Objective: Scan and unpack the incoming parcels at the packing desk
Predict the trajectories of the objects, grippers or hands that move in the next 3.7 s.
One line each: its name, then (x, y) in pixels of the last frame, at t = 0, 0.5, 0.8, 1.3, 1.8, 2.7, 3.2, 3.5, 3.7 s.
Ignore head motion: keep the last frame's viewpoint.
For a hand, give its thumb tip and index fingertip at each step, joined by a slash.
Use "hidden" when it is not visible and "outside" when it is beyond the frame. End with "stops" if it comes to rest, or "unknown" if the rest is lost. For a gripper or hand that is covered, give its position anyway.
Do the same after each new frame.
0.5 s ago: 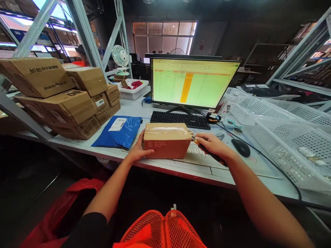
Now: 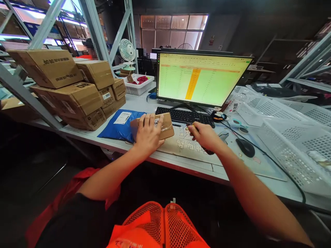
taped brown cardboard box: (159, 127) (158, 129) (149, 119) (165, 130) (162, 132) (156, 130) (158, 132) (159, 131) (156, 133)
black and yellow utility knife: (203, 143) (174, 126) (194, 161) (176, 122) (221, 135) (197, 146) stops
left hand: (162, 138)/(162, 115) (161, 138)/(161, 118) (155, 131)/(146, 109) (164, 144)/(156, 116) (148, 142)/(140, 119) (162, 134)/(157, 125) (163, 134)/(158, 126) (161, 132)/(158, 123) (156, 135)/(158, 121)
right hand: (189, 126)/(191, 132) (172, 124)/(174, 127) (178, 143)/(179, 146) (176, 120)/(174, 121) (196, 132)/(195, 134) (163, 120)/(163, 114) (160, 115)/(159, 112) (161, 108)/(164, 110) (160, 113)/(164, 112)

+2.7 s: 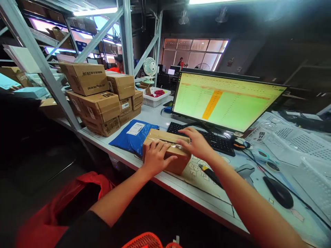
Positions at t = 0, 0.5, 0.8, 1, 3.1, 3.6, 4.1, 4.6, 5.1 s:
grey barcode scanner: (246, 173) (246, 173) (246, 173) (246, 173) (246, 173) (246, 173) (246, 173) (253, 183) (243, 191)
white product box: hidden hidden hidden hidden hidden hidden (179, 149) (187, 159) (187, 159)
left hand: (175, 155)/(171, 145) (176, 156)/(172, 146) (175, 154)/(172, 142) (168, 155)/(172, 140) unknown
right hand: (178, 140)/(178, 133) (174, 133)/(174, 130) (176, 125)/(178, 128) (174, 130)/(177, 129) unknown

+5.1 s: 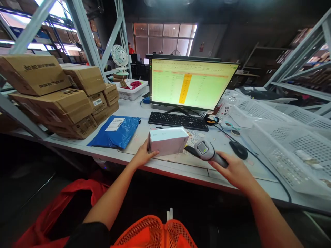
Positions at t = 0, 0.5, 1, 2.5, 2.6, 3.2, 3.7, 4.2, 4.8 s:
grey barcode scanner: (209, 153) (217, 141) (219, 147) (219, 147) (219, 147) (215, 137) (189, 139) (212, 139) (227, 147)
blue plastic mailer bag: (115, 132) (115, 132) (115, 132) (115, 128) (112, 128) (157, 152) (158, 153) (160, 156) (160, 155)
left hand: (158, 151)/(152, 137) (158, 151)/(153, 138) (158, 151)/(153, 138) (132, 140)/(128, 132) (129, 141)/(124, 132) (154, 178)/(162, 172) (159, 181)/(163, 169) (142, 187)/(147, 154) (139, 170)/(147, 154)
right hand: (210, 159)/(210, 153) (213, 136)/(219, 134) (185, 127)/(188, 125) unknown

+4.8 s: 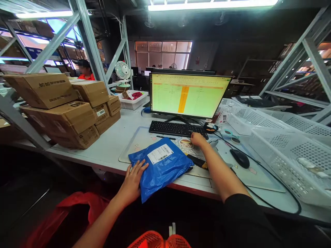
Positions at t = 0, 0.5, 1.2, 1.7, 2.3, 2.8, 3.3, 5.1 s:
black and yellow utility knife: (198, 162) (198, 162) (177, 157) (170, 160) (200, 160) stops
blue plastic mailer bag: (160, 165) (143, 152) (155, 160) (153, 165) (148, 167) (147, 162) (144, 169) hidden
cream plastic pouch: hidden hidden hidden hidden hidden (150, 155) (135, 170) hidden
left hand: (139, 181)/(148, 165) (122, 155)/(126, 155) (144, 153)/(145, 153) (147, 156)/(149, 157) (152, 151)/(152, 154) (144, 143)/(145, 146) (128, 136)/(128, 137) unknown
right hand: (188, 139)/(191, 137) (188, 148)/(188, 144) (180, 158)/(175, 150) (175, 161)/(170, 155) (165, 161)/(163, 155) (152, 165)/(149, 163) (163, 196)/(166, 201) unknown

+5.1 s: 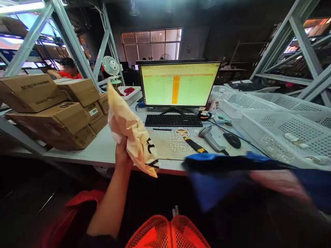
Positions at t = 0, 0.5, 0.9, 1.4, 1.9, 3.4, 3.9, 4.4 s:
grey barcode scanner: (211, 138) (211, 138) (211, 138) (209, 131) (212, 124) (213, 139) stops
cream plastic pouch: hidden (138, 128) (152, 125) (153, 127) (157, 126) (149, 143) hidden hidden

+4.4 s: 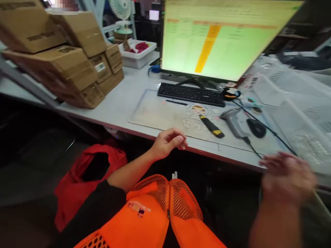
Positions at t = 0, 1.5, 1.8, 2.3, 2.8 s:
left hand: (185, 137)/(185, 139) (138, 141)/(137, 142) (140, 141)/(138, 143) (138, 141)/(139, 143) (134, 142)/(137, 144)

